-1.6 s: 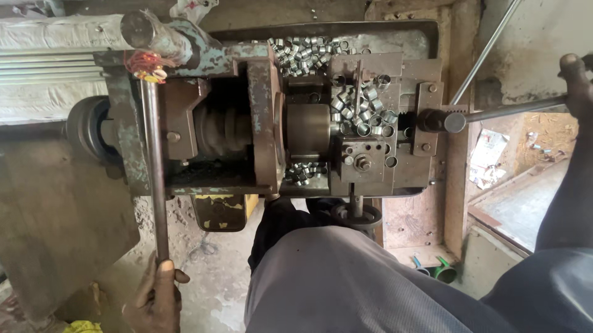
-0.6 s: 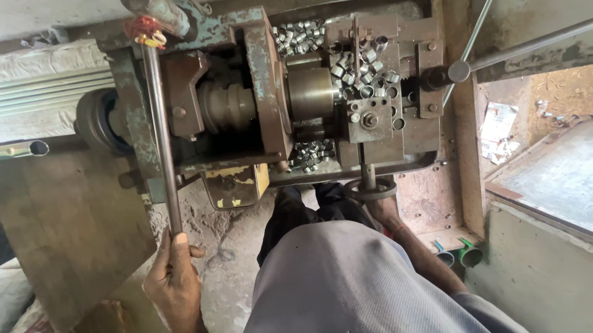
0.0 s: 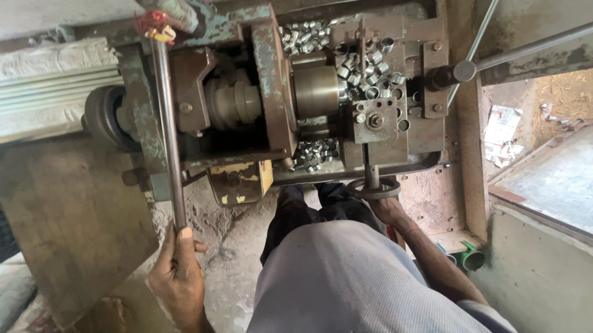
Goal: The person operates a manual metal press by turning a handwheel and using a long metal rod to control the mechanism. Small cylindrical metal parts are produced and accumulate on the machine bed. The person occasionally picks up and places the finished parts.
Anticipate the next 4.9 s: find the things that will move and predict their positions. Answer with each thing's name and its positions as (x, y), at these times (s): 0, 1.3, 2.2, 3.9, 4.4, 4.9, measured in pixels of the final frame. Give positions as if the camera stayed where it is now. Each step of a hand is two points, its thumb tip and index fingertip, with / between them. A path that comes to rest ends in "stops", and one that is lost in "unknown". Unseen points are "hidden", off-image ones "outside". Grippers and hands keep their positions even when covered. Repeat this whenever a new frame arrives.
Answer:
steel feed lever with round hub: (539, 44) (539, 44) (539, 44) (539, 44) (535, 56) (532, 63)
left hand: (188, 232)/(176, 218) (185, 230)/(173, 218) (187, 230)/(177, 219) (164, 248)/(74, 297) (156, 244)/(65, 300) (179, 227)/(95, 237)
right hand: (362, 194)/(356, 188) (363, 194)/(357, 190) (362, 196)/(357, 190) (436, 181)/(430, 186) unknown

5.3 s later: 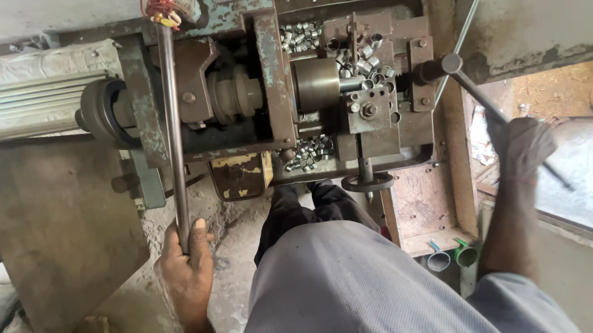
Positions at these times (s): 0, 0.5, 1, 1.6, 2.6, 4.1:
long steel lever with red thread: (174, 142) (172, 139) (187, 160) (187, 160) (186, 154) (190, 154)
steel feed lever with round hub: (511, 128) (476, 143) (478, 135) stops
left hand: (201, 224)/(197, 225) (206, 225)/(197, 217) (177, 294)/(93, 275) (137, 285)/(82, 301) (219, 239)/(217, 235) (219, 239)/(218, 237)
right hand: (490, 115)/(510, 141) (467, 134)/(471, 157) (429, 144)/(443, 136) (389, 125)/(418, 59) (382, 74)/(366, 45) (382, 65)/(371, 59)

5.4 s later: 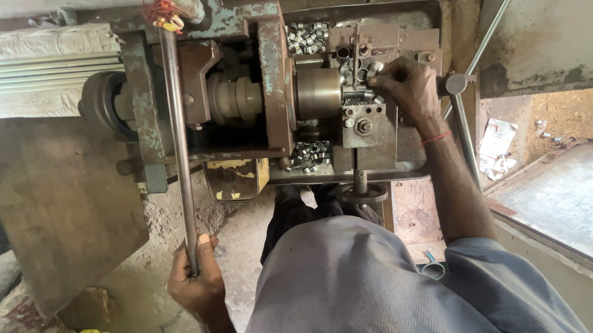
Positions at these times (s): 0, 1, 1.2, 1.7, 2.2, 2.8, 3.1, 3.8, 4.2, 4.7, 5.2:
long steel lever with red thread: (181, 153) (178, 151) (178, 153) (185, 156) (187, 155) (189, 155) (196, 154) (220, 154) (227, 157) stops
short shiny metal tube: (357, 96) (369, 83) (368, 85) (372, 82) (375, 94) (396, 76) (398, 65) (316, 23) (280, 31) (265, 31) (285, 17)
left hand: (203, 238)/(202, 234) (203, 235)/(199, 230) (203, 235)/(200, 231) (205, 238)/(203, 234) (207, 237)/(206, 234) (206, 237)/(205, 233) (211, 234)/(210, 234) (221, 235)/(210, 226) (230, 237)/(218, 229) stops
right hand: (378, 76)/(385, 73) (375, 85)/(381, 79) (368, 87)/(377, 79) (373, 86)/(383, 73) (383, 90)/(382, 86) (398, 81)/(406, 67) (396, 77)/(413, 44) (351, 23)/outside (334, 26)/outside (327, 22)/outside (337, 10)/outside

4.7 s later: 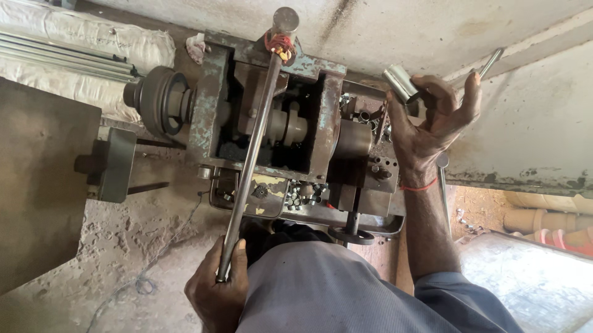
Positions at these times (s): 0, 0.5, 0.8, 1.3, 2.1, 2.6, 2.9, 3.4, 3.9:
long steel lever with red thread: (249, 168) (248, 167) (246, 165) (239, 164) (223, 158) (220, 156) (219, 157) (224, 158) (230, 157)
short shiny metal tube: (400, 83) (402, 80) (400, 79) (469, 58) hidden hidden hidden hidden hidden
left hand: (240, 243)/(226, 233) (238, 241)/(224, 231) (235, 241)/(222, 232) (230, 240)/(215, 231) (221, 241)/(211, 236) (219, 243)/(211, 237) (218, 243)/(209, 237) (219, 241)/(208, 236) (223, 239)/(208, 233)
right hand: (396, 92)/(474, 77) (398, 87)/(475, 67) (398, 87)/(474, 67) (467, 71)/(499, 63) (383, 148)/(389, 131) (379, 137)/(370, 127) (390, 151)/(384, 151) (376, 147)/(371, 142) (405, 141)/(406, 136)

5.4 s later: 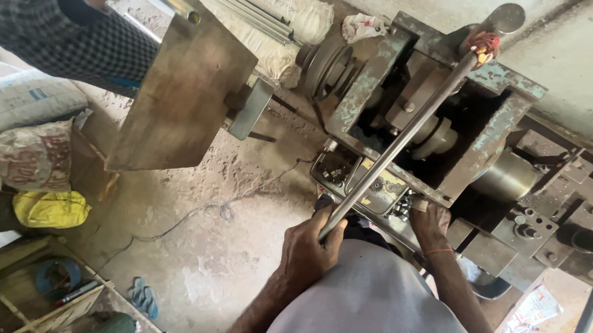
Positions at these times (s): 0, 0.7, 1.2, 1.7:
long steel lever with red thread: (397, 148) (374, 144) (372, 140) (369, 133)
left hand: (343, 224)/(339, 210) (336, 221)/(330, 205) (336, 221)/(329, 207) (333, 222)/(328, 199)
right hand: (416, 200)/(419, 196) (411, 199)/(420, 180) (424, 164)/(442, 151) (421, 165)/(439, 151)

